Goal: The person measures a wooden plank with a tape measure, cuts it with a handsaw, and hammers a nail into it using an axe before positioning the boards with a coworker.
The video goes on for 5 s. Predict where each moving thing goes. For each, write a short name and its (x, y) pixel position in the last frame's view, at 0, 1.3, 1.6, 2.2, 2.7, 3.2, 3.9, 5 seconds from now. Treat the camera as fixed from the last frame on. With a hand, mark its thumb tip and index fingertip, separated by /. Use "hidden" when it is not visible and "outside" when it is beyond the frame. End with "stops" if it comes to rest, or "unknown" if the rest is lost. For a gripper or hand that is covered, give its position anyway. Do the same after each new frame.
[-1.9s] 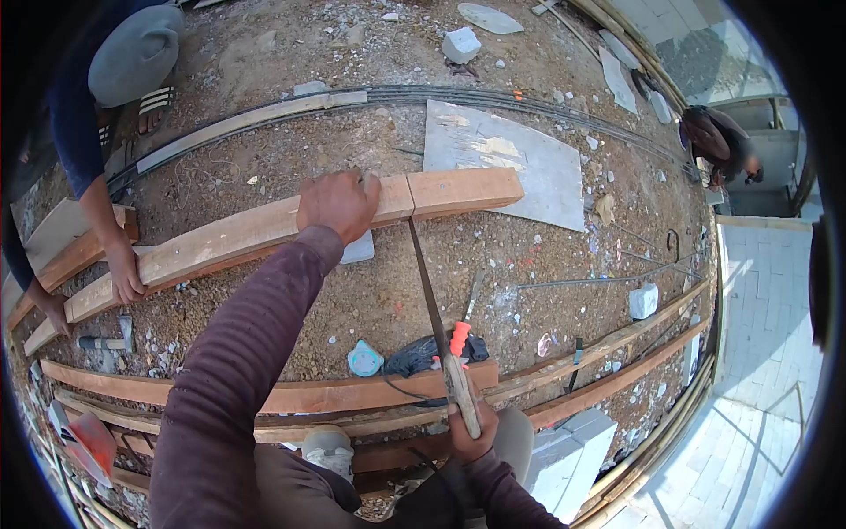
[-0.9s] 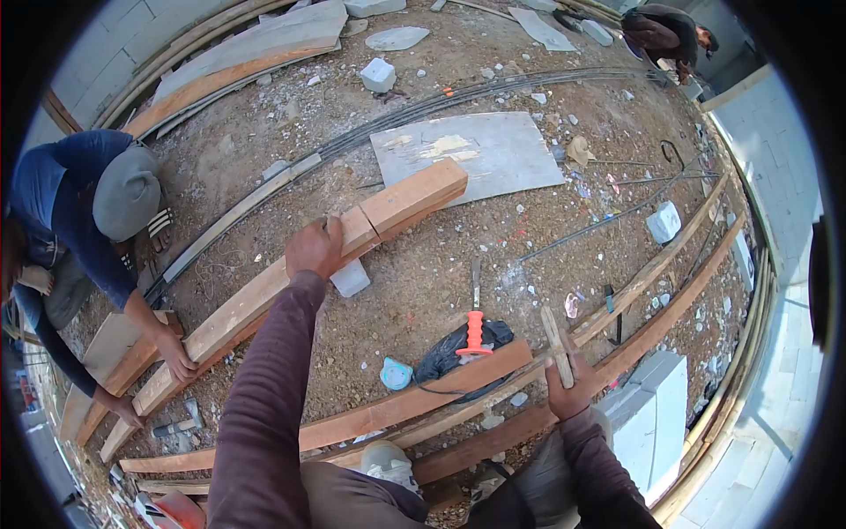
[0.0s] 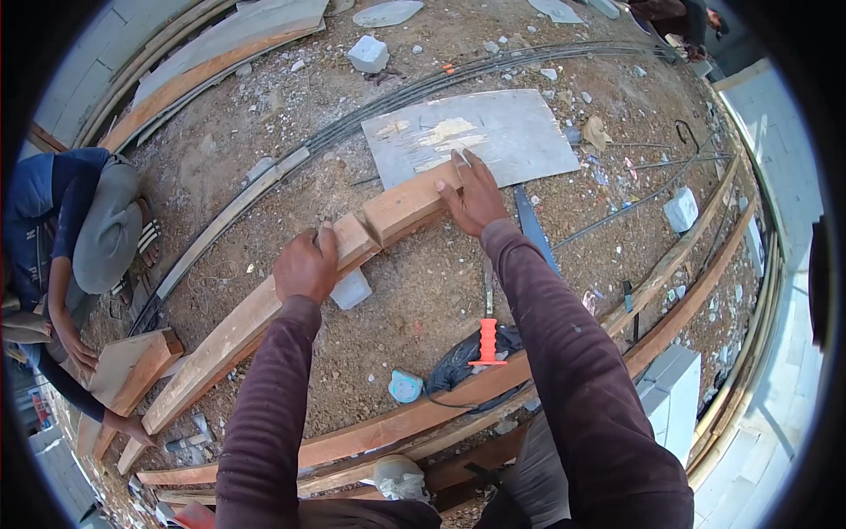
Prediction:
handsaw with wooden handle: (533, 231) (572, 290) (409, 288) (400, 272) (414, 284) (432, 291) (507, 294) (536, 313)
long wooden beam with a cut near one end: (251, 317) (243, 319) (240, 323) (241, 322) (243, 322) (245, 324) (230, 339) (200, 364)
left hand: (328, 227)/(317, 240) (327, 232)/(315, 244) (328, 232)/(315, 244) (328, 232)/(316, 243) (327, 231)/(317, 244) (322, 230)/(304, 229) (336, 248)/(306, 234) outside
right hand: (438, 182)/(462, 149) (580, 373)/(581, 362) (454, 346)/(464, 351) (443, 329)/(451, 341) (455, 340)/(457, 350) (479, 339)/(470, 345) (559, 369)/(558, 355) (490, 392)/(496, 375)

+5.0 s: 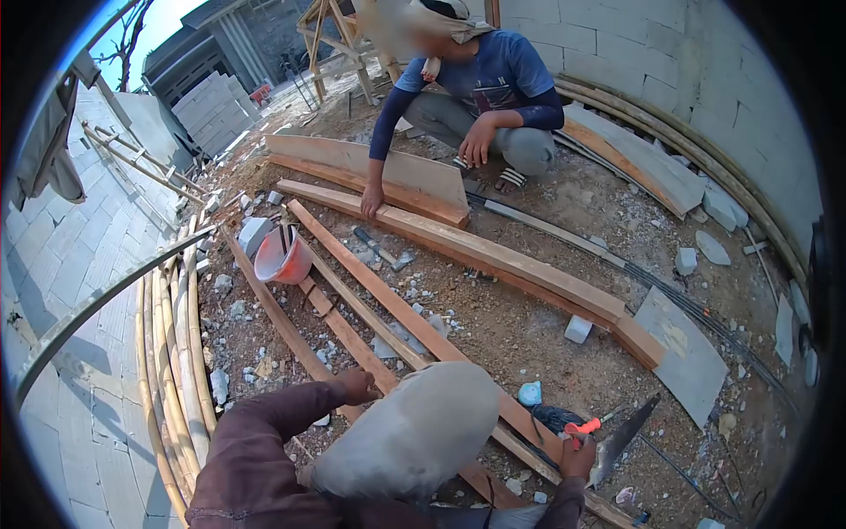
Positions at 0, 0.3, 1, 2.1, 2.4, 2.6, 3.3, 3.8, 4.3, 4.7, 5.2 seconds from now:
handsaw with wooden handle: (619, 443) (615, 443) (633, 420) (614, 443) stops
pink bucket of nails: (282, 257) (282, 257) (282, 257) (306, 251) (373, 263) (400, 290) stops
single dark nail: hidden hidden hidden hidden hidden hidden hidden hidden (457, 263) (383, 248) hidden
left hand: (378, 397)/(372, 384) (306, 423)/(289, 422) (332, 301)/(332, 297) (291, 274)/(296, 275) (341, 283)/(348, 285) (366, 304)/(371, 305) (389, 295)/(386, 296) (374, 282)/(370, 280) (448, 267)/(444, 264) (381, 254)/(379, 254) (385, 265)/(384, 266)
right hand: (568, 438)/(578, 437) (563, 427)/(572, 425) (539, 405)/(551, 400) (480, 420)/(496, 404) (478, 413)/(492, 396) (479, 412)/(492, 396) (479, 412)/(493, 396) (480, 411)/(494, 394) (498, 393)/(514, 387) (504, 382)/(515, 380) (506, 382)/(519, 380)

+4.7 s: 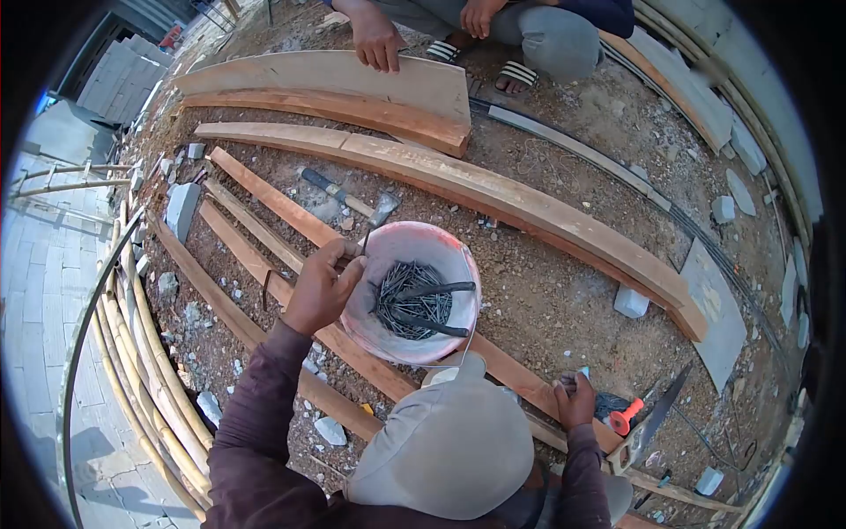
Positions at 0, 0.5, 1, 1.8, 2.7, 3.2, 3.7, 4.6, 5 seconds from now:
small axe with taped wooden handle: (350, 200) (354, 199) (338, 195) (718, 445) (657, 444) (676, 374) (725, 291) (724, 288) (719, 340)
single dark nail: (365, 243) hidden hidden (751, 438) (669, 258) (669, 263) stops
left hand: (365, 258)/(361, 256) (359, 223)/(358, 223) (331, 213)/(335, 208) (739, 450)/(742, 439) (669, 268)/(661, 266) (667, 271)/(663, 265) (664, 271)/(661, 265) (664, 272)/(663, 265) (662, 284)/(663, 262)
right hand: (555, 385)/(566, 379) (558, 386)/(571, 379) (567, 388)/(579, 381) (671, 486)/(666, 457) (624, 470)/(618, 470) (647, 416)/(664, 401) (701, 348)/(723, 323) (705, 349)/(725, 321) (691, 400)/(697, 387)

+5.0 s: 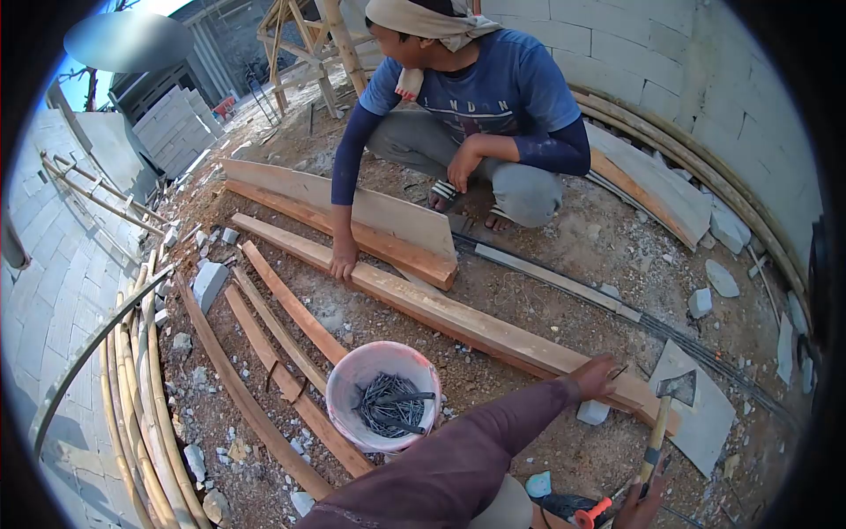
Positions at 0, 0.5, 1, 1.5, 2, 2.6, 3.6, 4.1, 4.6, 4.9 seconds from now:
long wooden beam with a cut near one end: (456, 319) (500, 342) (494, 344) (499, 352) (494, 345) stops
small axe with taped wooden handle: (660, 426) (637, 497) (623, 495) (651, 439) (637, 387) (682, 365) (750, 322) (767, 318) (773, 300) (643, 392)
left hand: (613, 389)/(615, 369) (590, 393)/(593, 363) (582, 390)/(588, 364) stops
right hand: (634, 484)/(643, 472) outside/(628, 525) (601, 522)/(613, 518) (627, 475)/(642, 467) (635, 433)/(644, 423) (665, 413)/(668, 420) (711, 371)/(709, 384) (718, 367)/(719, 377) (721, 354)/(718, 365) (637, 429)/(644, 435)

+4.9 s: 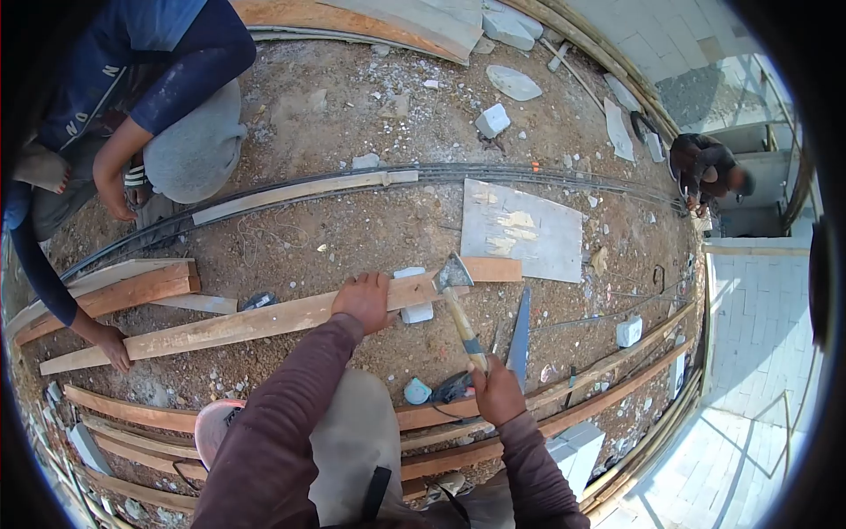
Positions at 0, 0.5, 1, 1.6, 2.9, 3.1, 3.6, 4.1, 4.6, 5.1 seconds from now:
long wooden beam with a cut near one end: (271, 320) (277, 319) (279, 319) (278, 320) (267, 325) (253, 344) (205, 271) stops
small axe with taped wooden handle: (460, 312) (463, 300) (470, 291) (648, 308) (505, 387) (491, 456) (530, 498) outside outside outside
left hand: (392, 315)/(380, 282) (392, 307)/(379, 275) (392, 312)/(379, 280) (394, 315)/(381, 283) (395, 318)/(382, 282) (409, 346)/(400, 294) unknown
right hand: (473, 364)/(486, 358) (473, 361)/(484, 357) (475, 355)/(488, 353) (551, 363)/(546, 352) (493, 437)/(495, 438) (485, 494)/(485, 497) outside outside outside outside/(578, 525)

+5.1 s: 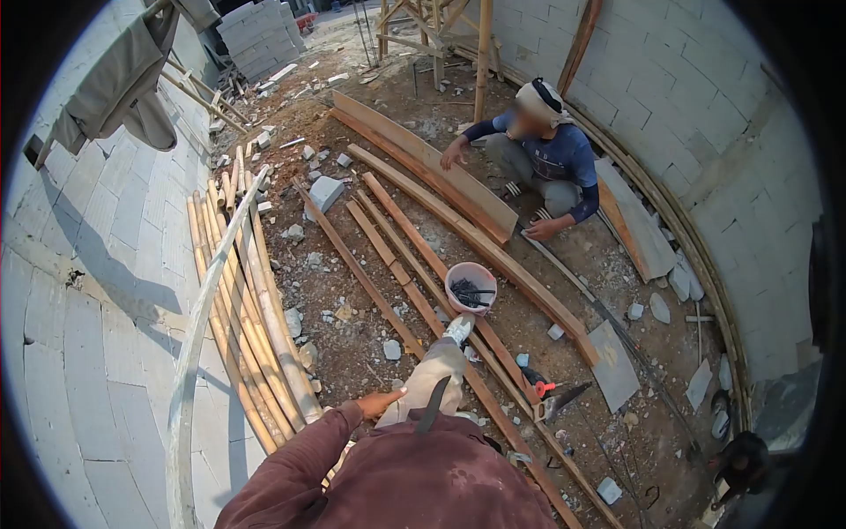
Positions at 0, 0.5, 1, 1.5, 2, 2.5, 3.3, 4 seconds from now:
small axe with taped wooden handle: (512, 412) (508, 393) (503, 373) (459, 226) hidden hidden hidden (402, 180)
left hand: (406, 389)/(398, 407) (373, 365)/(369, 376) (365, 354)/(357, 359) (347, 193)/(350, 201) (310, 227)/(309, 240) unknown
right hand: (510, 476)/(520, 480) (500, 436)/(508, 440) (496, 388)/(504, 400) (462, 234)/(471, 244) (460, 246)/(468, 252) unknown

